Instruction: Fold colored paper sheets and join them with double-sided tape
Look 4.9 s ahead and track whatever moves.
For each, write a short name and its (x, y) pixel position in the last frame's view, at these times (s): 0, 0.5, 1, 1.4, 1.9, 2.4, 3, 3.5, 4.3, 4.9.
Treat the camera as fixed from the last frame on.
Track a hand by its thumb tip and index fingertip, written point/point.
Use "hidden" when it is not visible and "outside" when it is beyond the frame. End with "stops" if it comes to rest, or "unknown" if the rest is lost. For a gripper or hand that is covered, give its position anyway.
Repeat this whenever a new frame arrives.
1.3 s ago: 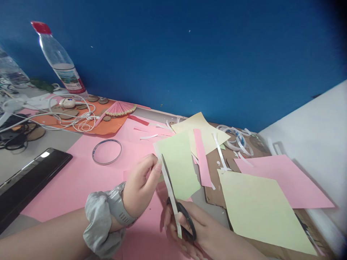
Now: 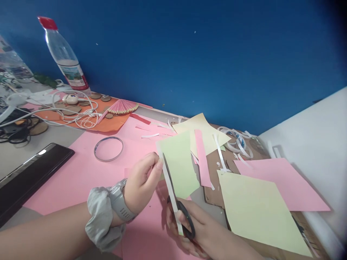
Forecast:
left hand: (161, 160)/(161, 173) (160, 161)/(161, 174) (161, 160)/(161, 172) (161, 161)/(162, 173) (151, 150)/(153, 161) (152, 152)/(153, 162) (153, 153)/(154, 163) (153, 153)/(155, 163) (154, 155)/(156, 164) (155, 156)/(157, 166)

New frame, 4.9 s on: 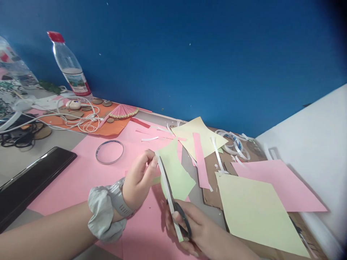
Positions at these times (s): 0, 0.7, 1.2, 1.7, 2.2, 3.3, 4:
light green paper sheet: (176, 170) (176, 171) (177, 172) (177, 172) (177, 173) (179, 176) (181, 177)
narrow green paper strip: (169, 195) (170, 196) (169, 197) (169, 198) (169, 199) (170, 202) (169, 206)
left hand: (154, 158)/(156, 168) (156, 158)/(157, 168) (156, 159)/(155, 170) (157, 160)/(156, 170) (157, 160)/(156, 170) (160, 162)/(158, 173) (162, 164)/(160, 174)

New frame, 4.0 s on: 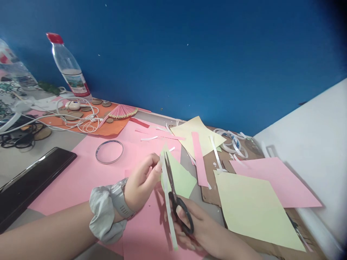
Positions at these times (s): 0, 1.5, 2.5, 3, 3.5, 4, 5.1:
black-handled scissors: (176, 199) (220, 166) (232, 177) stops
light green paper sheet: (180, 176) (179, 170) (214, 148) (216, 152) stops
narrow green paper strip: (168, 204) (156, 188) (153, 191) (149, 219) (195, 180) (194, 174) (199, 170)
left hand: (161, 163)/(159, 173) (161, 153)/(160, 159) (166, 157)/(166, 166) (185, 198)/(180, 210) (182, 186)/(174, 194) (173, 171)/(172, 160) (173, 166)/(172, 176)
right hand: (174, 202)/(172, 220) (218, 166)/(218, 168) (233, 156)/(252, 136) (187, 187)/(192, 204) (227, 162)/(226, 175) (232, 169)/(221, 177) (237, 162)/(231, 173)

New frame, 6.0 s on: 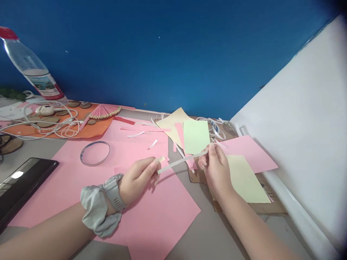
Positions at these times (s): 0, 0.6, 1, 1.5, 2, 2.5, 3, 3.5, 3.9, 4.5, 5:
narrow green paper strip: (183, 160) (168, 155) (176, 164) (172, 165) (171, 165) (171, 167) (171, 171) (167, 148) (142, 138) (164, 163) (177, 166)
white tape backing strip: hidden hidden hidden hidden hidden hidden (175, 169) (187, 154) (196, 149) (222, 146) (222, 146)
left hand: (158, 161)/(157, 177) (158, 160)/(154, 171) (166, 175)/(166, 184) (167, 179)/(169, 185) (167, 179)/(169, 184) (167, 178)/(168, 183) (169, 178)/(170, 187) (140, 150)/(141, 151) (121, 141)/(124, 142) (159, 176)/(167, 177) (167, 190)/(172, 197)
right hand: (211, 144)/(207, 155) (223, 157)/(211, 159) (177, 184)/(174, 188) (174, 179)/(175, 188) (175, 180)/(175, 188) (175, 178)/(175, 186) (180, 167)/(184, 177) (207, 149)/(209, 154) (219, 149)/(220, 154) (183, 163)/(167, 172) (189, 160)/(173, 166)

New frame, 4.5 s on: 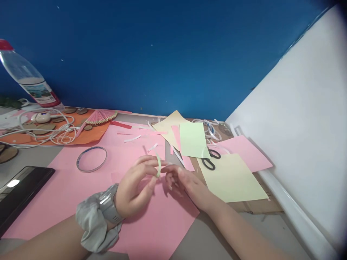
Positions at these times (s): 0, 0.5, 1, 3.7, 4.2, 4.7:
narrow green paper strip: (159, 166) (173, 169) (187, 160) hidden hidden (215, 228)
pink sheet with yellow-green edge: (158, 214) (158, 214) (158, 214) (144, 212) (157, 202) (174, 210)
left hand: (155, 179)/(162, 181) (163, 193)/(168, 200) (163, 186)/(173, 188) (112, 193)/(100, 199) (121, 211)/(121, 191) outside/(192, 251)
right hand: (178, 166)/(163, 175) (184, 162)/(169, 169) (188, 153)/(189, 161) unknown

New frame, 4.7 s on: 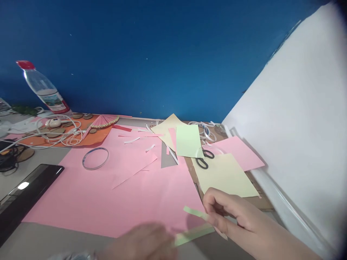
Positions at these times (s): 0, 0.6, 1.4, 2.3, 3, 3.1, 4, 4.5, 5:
narrow green paper strip: (196, 213) (177, 210) (194, 217) (144, 197) (134, 186) stops
pink sheet with yellow-green edge: (165, 202) (148, 208) (161, 212) (154, 224) (138, 212) stops
large pink paper sheet: (87, 191) (87, 191) (89, 207) (86, 206) (82, 202) stops
left hand: (168, 259)/(180, 237) (125, 249)/(143, 212) (150, 253)/(156, 214) (136, 246)/(149, 207) (135, 238)/(138, 207) (135, 239)/(138, 209) (132, 236)/(139, 208) (133, 239)/(139, 207) (135, 240)/(139, 207)
right hand: (203, 208)/(219, 225) (187, 200)/(196, 213) (203, 209)/(213, 222) (147, 186)/(154, 194) (138, 181)/(141, 187) stops

